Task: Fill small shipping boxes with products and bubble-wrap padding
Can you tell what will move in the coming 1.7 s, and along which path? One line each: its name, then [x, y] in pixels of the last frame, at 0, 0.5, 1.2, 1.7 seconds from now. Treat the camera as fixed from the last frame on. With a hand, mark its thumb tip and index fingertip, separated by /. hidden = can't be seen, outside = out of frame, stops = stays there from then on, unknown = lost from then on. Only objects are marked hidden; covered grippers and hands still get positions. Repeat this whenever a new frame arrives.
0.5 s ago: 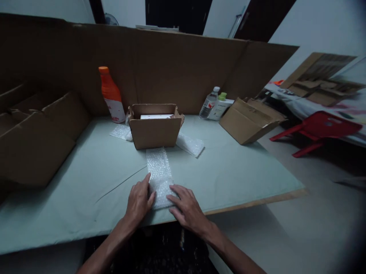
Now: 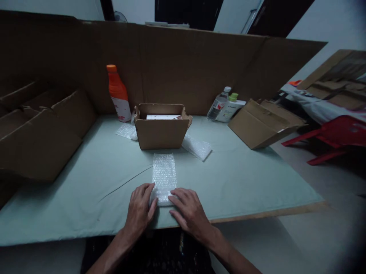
bubble-wrap sheet bundle: [164, 181] [168, 188] [165, 212] [159, 200]
left hand: [155, 198]/[156, 185] [157, 196]/[160, 188] [157, 204]/[153, 189] [155, 203]/[149, 188]
right hand: [173, 204]/[168, 197] [178, 211]/[171, 201] [179, 197]/[179, 183] [162, 210]/[159, 196]

